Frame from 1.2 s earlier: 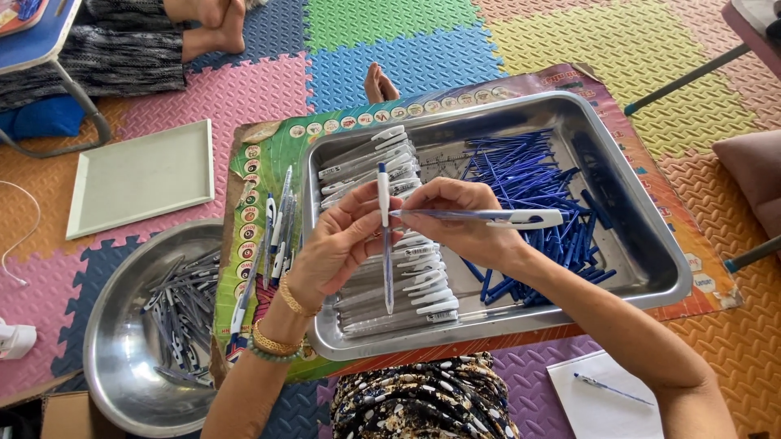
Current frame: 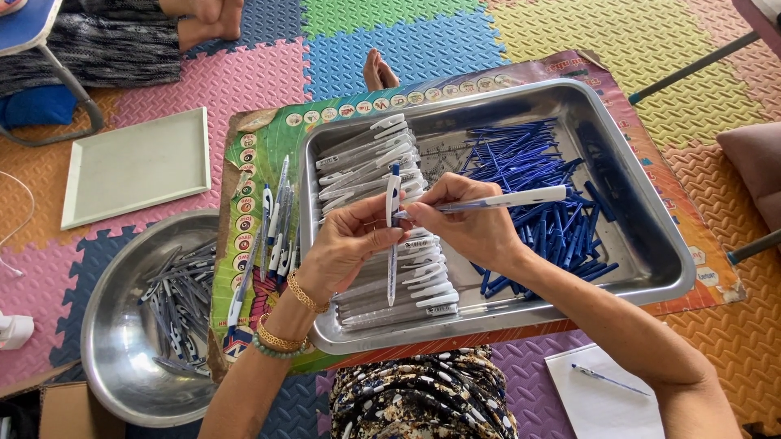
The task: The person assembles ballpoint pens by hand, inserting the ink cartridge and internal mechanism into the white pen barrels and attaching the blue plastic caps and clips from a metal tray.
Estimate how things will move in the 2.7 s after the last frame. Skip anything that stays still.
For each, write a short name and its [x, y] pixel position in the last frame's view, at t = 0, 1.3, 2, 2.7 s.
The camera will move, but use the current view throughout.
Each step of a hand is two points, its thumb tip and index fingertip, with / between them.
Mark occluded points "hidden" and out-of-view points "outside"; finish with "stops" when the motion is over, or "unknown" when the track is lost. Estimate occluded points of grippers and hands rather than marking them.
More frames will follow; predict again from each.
white and blue ballpoint pen: [484, 202] [554, 84] [569, 146] [547, 121]
white pen barrel: [392, 239] [412, 269] [414, 200] [382, 117]
left hand: [406, 236]/[402, 192] [427, 268]/[436, 204] [423, 210]/[433, 206] [402, 139]/[414, 136]
right hand: [413, 208]/[418, 208] [508, 97]/[498, 128] [535, 165]/[517, 173] [509, 146]/[502, 156]

